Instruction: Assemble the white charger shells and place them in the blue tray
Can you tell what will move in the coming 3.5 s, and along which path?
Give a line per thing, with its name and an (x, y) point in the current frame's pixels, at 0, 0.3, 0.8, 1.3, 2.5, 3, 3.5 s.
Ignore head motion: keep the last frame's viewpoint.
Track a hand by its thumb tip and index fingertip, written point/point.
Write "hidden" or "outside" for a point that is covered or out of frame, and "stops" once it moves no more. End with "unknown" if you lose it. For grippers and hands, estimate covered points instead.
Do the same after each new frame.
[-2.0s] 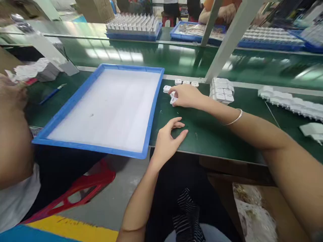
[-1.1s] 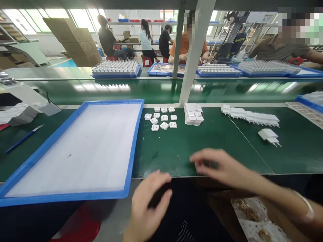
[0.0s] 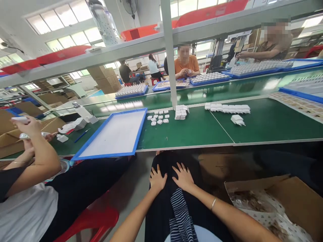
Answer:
left hand: (165, 174)/(158, 166) (165, 175)/(160, 169) (167, 174)/(165, 169) (168, 170)/(166, 163) (177, 156)/(177, 151) (175, 163)/(173, 158) (175, 168)/(173, 164)
right hand: (174, 178)/(173, 167) (177, 178)/(176, 168) (182, 175)/(181, 168) (203, 161)/(201, 154) (180, 157)/(180, 154) (173, 165)/(173, 160) (169, 168)/(170, 164)

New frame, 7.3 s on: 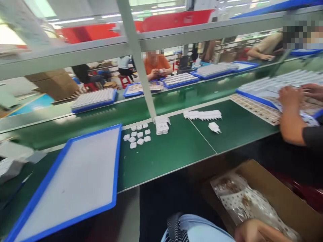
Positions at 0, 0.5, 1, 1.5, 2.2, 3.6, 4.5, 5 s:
white charger shell: (212, 126) (212, 126) (212, 126) (213, 127) (183, 149) (134, 171) (138, 171) (140, 166)
white charger shell: (216, 128) (216, 128) (216, 128) (220, 125) (188, 146) (141, 163) (145, 163) (144, 157)

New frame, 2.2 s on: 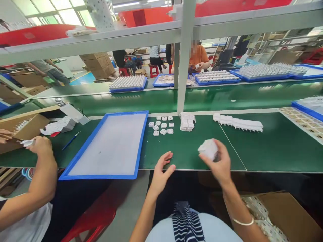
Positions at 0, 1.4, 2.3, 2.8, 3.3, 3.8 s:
white charger shell: (206, 149) (155, 153) (158, 155) (162, 151) (170, 150) (171, 150)
white charger shell: (212, 148) (161, 148) (164, 149) (165, 143) (171, 139) (171, 138)
left hand: (174, 163)/(171, 152) (164, 150)/(162, 144) (167, 153)/(165, 145) (168, 146)/(163, 138) (174, 143)/(168, 132) (174, 142)/(169, 131)
right hand: (203, 152)/(214, 139) (173, 133)/(170, 130) (172, 132)/(171, 131) (169, 133)/(169, 132) (173, 138)/(171, 138) (174, 138)/(170, 138)

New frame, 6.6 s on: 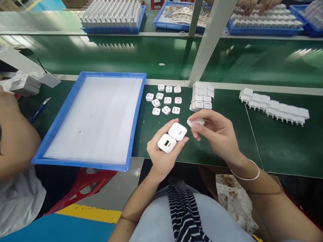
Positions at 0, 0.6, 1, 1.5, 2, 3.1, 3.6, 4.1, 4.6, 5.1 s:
white charger shell: (167, 143) (166, 143) (171, 140) (174, 141) (175, 142) (178, 144) (178, 145) (173, 148) (172, 148) (166, 147)
white charger shell: (177, 132) (176, 132) (180, 128) (182, 128) (182, 128) (183, 132) (184, 134) (184, 138) (185, 140) (177, 139)
white charger faceplate: (178, 131) (176, 131) (180, 128) (182, 127) (182, 127) (183, 132) (184, 133) (184, 138) (185, 139) (177, 138)
white charger faceplate: (196, 122) (192, 122) (178, 139) (177, 140) (177, 140) (179, 142) (180, 143) (173, 147) (172, 147) (166, 146)
left hand: (187, 139)/(176, 122) (184, 138)/(175, 122) (185, 136)/(180, 122) (187, 137)/(183, 122) (187, 137)/(184, 123) (186, 138)/(188, 127) (186, 139)/(188, 128) (190, 146)/(187, 129) (191, 148)/(187, 130) (185, 147)/(179, 129)
right hand: (193, 127)/(189, 122) (194, 123)/(191, 116) (181, 143)/(178, 135) (179, 144)/(178, 137) (179, 143)/(178, 135) (179, 146)/(189, 133) (178, 146)/(188, 132) (184, 130)/(188, 129) (185, 130)/(188, 130) (174, 140)/(168, 129)

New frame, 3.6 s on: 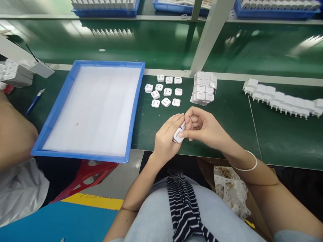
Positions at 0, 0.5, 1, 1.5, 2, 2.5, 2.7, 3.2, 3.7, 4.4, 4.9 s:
white charger shell: (177, 137) (172, 139) (171, 140) (165, 139) (116, 158) (102, 152) (106, 153) (105, 153) (102, 154) stops
white charger shell: (183, 126) (184, 130) (184, 132) (176, 131) (165, 136) (115, 145) (115, 152) stops
white charger faceplate: (183, 125) (184, 130) (184, 131) (176, 130) hidden hidden hidden hidden hidden hidden hidden
white charger faceplate: (179, 135) (172, 139) (171, 139) (165, 138) hidden hidden hidden hidden hidden hidden hidden
left hand: (185, 131)/(188, 120) (189, 138)/(187, 121) (190, 140)/(186, 121) (184, 139)/(178, 120) (130, 154)/(132, 158) (105, 156)/(100, 148) (108, 159)/(111, 149) (107, 167)/(116, 145) (105, 161)/(102, 135) (152, 162)/(157, 153) (163, 143)/(166, 138)
right hand: (177, 138)/(188, 124) (184, 121)/(188, 120) (184, 121)/(187, 121) (172, 131)/(167, 121) (160, 138)/(157, 131) (116, 154)/(100, 145) (118, 158)/(99, 153) (148, 132)/(143, 121) (173, 106)/(175, 101) (175, 107)/(177, 97) (171, 109)/(172, 98)

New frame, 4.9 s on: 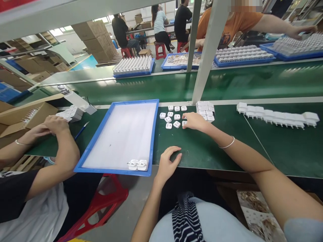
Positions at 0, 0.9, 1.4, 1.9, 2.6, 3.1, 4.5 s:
left hand: (180, 155)/(182, 151) (181, 157)/(182, 152) (180, 158)/(182, 153) (180, 159)/(182, 154) (180, 158)/(181, 154) (179, 158)/(181, 153) (209, 120)/(196, 103)
right hand: (183, 128)/(182, 120) (185, 120)/(187, 116) (184, 117)/(185, 114) (183, 120)/(187, 118) (184, 120)/(187, 117) (197, 100)/(196, 96) (208, 106)/(207, 102)

